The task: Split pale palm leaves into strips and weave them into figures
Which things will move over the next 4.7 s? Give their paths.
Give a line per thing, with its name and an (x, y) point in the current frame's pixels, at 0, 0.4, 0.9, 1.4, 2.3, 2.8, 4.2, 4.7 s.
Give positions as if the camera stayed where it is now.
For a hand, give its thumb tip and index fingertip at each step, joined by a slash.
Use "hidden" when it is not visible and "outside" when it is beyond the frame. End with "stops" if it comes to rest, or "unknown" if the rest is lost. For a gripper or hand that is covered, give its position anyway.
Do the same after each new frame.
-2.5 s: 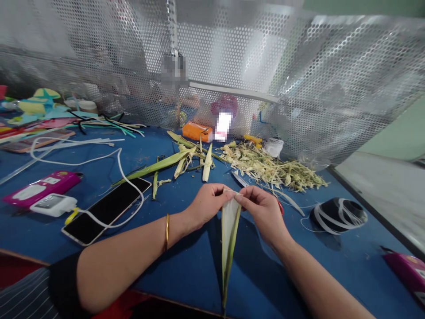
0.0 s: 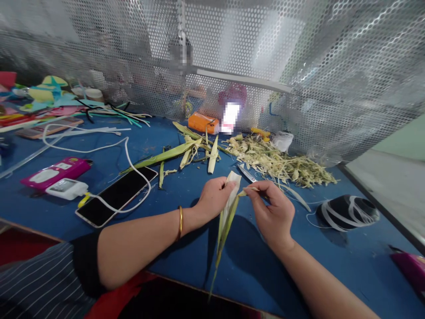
pale palm leaf (bunch of strips): (226, 218) (226, 212) (228, 198) (221, 185) (231, 208) (234, 230) (228, 227) (222, 224)
narrow green palm leaf strip: hidden hidden (254, 185) (272, 237) (259, 220) stops
left hand: (237, 182)/(230, 195) (235, 183)/(227, 193) (236, 181)/(228, 192) (227, 172)/(223, 182) (247, 188)/(240, 201) (243, 185)/(242, 191) (242, 186)/(240, 193) (241, 184)/(240, 189)
right hand: (248, 188)/(248, 191) (233, 192)/(237, 197) (251, 190)/(249, 191) (258, 230)/(254, 238) (256, 178)/(253, 182) (241, 191)/(245, 197) (241, 189)/(244, 196) (237, 194)/(241, 198)

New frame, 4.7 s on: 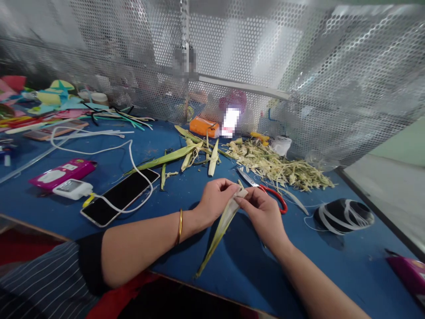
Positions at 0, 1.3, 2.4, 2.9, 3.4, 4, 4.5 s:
pale palm leaf (bunch of strips): (222, 225) (229, 220) (234, 196) (230, 189) (222, 184) (232, 182) (216, 177)
left hand: (241, 186)/(239, 192) (240, 189)/(237, 198) (240, 187)/(237, 196) (233, 184)/(232, 189) (225, 178)/(225, 183) (245, 185)/(238, 194) (219, 168)/(222, 174)
right hand: (237, 196)/(240, 200) (245, 194)/(248, 201) (249, 201)/(243, 202) (249, 262)/(230, 255) (259, 312)/outside (237, 192)/(240, 201) (238, 201)/(239, 216)

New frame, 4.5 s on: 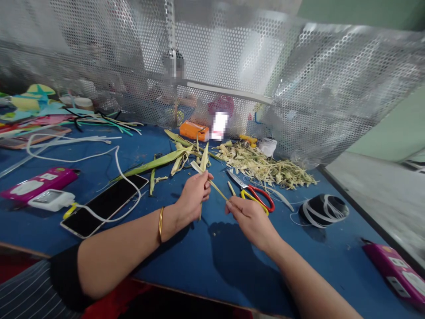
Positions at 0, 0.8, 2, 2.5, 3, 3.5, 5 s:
pale palm leaf (bunch of strips): (205, 180) (206, 179) (220, 179) (223, 211) (215, 206) (211, 205) (218, 196)
left hand: (208, 171)/(211, 177) (210, 168)/(211, 177) (200, 156)/(205, 157) (218, 208)/(211, 219) (212, 205)/(206, 217) (210, 205)/(203, 216) (230, 197)/(228, 201)
right hand: (226, 203)/(228, 217) (230, 199)/(231, 214) (239, 196)/(240, 208) (241, 213)/(245, 224) (277, 162)/(273, 164) (284, 150)/(280, 154) (269, 168)/(270, 176)

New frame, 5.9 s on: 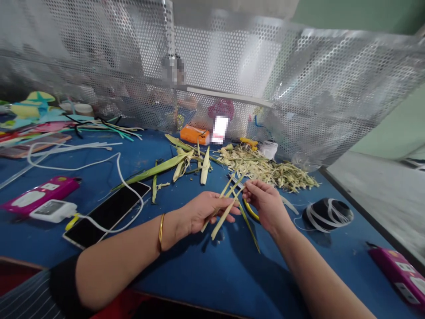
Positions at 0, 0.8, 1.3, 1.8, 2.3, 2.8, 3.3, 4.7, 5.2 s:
pale palm leaf (bunch of strips): (223, 206) (215, 190) (212, 189) (214, 188) (209, 185) (209, 181) (212, 184) (235, 193) (245, 194)
narrow green palm leaf strip: (247, 222) (247, 222) (247, 222) (247, 222) (247, 222) (232, 206) (232, 214) hidden hidden
left hand: (236, 199)/(238, 208) (221, 180)/(226, 183) (218, 177)/(222, 179) (218, 178)/(224, 181) (217, 178)/(219, 182) (216, 180)/(219, 187) (219, 184)/(224, 192) (235, 190)/(238, 207) (235, 197)/(232, 209)
right hand: (244, 181)/(245, 187) (225, 202)/(226, 212) (216, 211)/(217, 218) (216, 216)/(217, 221) (230, 211)/(232, 212) (245, 208)/(243, 213) (253, 203)/(243, 210) (245, 192)/(242, 185) (261, 186)/(261, 188)

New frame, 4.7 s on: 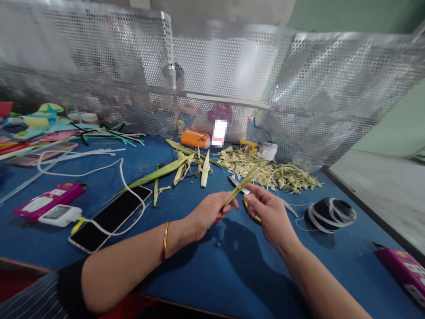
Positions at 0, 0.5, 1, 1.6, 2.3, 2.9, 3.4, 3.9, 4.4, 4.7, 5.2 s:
pale palm leaf (bunch of strips): (234, 194) (244, 195) (245, 198) (226, 192) (226, 192) (237, 190) (251, 198) (249, 139) (226, 212) (225, 214) (216, 211)
red and yellow scissors: (247, 195) (247, 195) (247, 195) (247, 195) (247, 195) (247, 195) (247, 195) (247, 195) (247, 195) (247, 195) (255, 200)
black spool wound with white cord: (330, 214) (330, 214) (330, 214) (330, 214) (330, 214) (330, 214) (330, 214) (330, 214) (313, 201) stops
thin white thread: (297, 222) hidden hidden hidden (290, 200) (301, 208) (288, 187) (267, 166) (244, 212) (242, 218) (233, 219)
left hand: (234, 192)/(237, 208) (234, 198)/(231, 211) (249, 198)/(247, 211) (227, 193)/(223, 207) (228, 195)/(224, 206) (237, 191)/(237, 203) (276, 181)/(281, 186) (256, 141)/(258, 145) (254, 202)/(253, 206) (247, 196)/(247, 202) (236, 190)/(236, 195)
right hand: (243, 193)/(241, 187) (259, 187)/(260, 189) (249, 192)/(250, 195) (281, 191)/(276, 193) (292, 201)/(288, 203) (301, 208)/(301, 212) (295, 186)/(294, 190) (277, 197)/(276, 203) (241, 228)/(236, 224) (239, 238)/(234, 237) (273, 218)/(263, 201)

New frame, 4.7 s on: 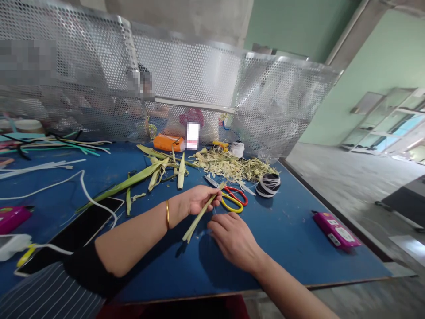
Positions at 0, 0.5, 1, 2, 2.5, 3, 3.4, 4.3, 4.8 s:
pale palm leaf (bunch of strips): (202, 212) (194, 210) (193, 210) (206, 188) (190, 214) (195, 217) (195, 210) (192, 210) (190, 209)
red and yellow scissors: (226, 191) (228, 196) (262, 227) (247, 213) (242, 216) stops
thin white thread: (214, 211) (207, 213) (208, 211) (209, 210) (211, 209) (214, 213) (218, 204) (226, 186) (218, 199)
left hand: (220, 192)/(220, 197) (210, 188)/(210, 192) (211, 189)/(209, 191) (211, 189)/(212, 200) (215, 195)/(213, 206) (220, 197)/(223, 207) (214, 194)/(213, 203) (212, 194)/(212, 204) (207, 206)/(208, 215)
right hand: (214, 229)/(210, 230) (244, 208)/(235, 195) (261, 236)/(253, 223) (250, 218)/(250, 210) (212, 192)/(212, 192) (218, 193)/(221, 199) (212, 198)/(208, 202) (230, 180)/(230, 188) (226, 192)/(223, 197)

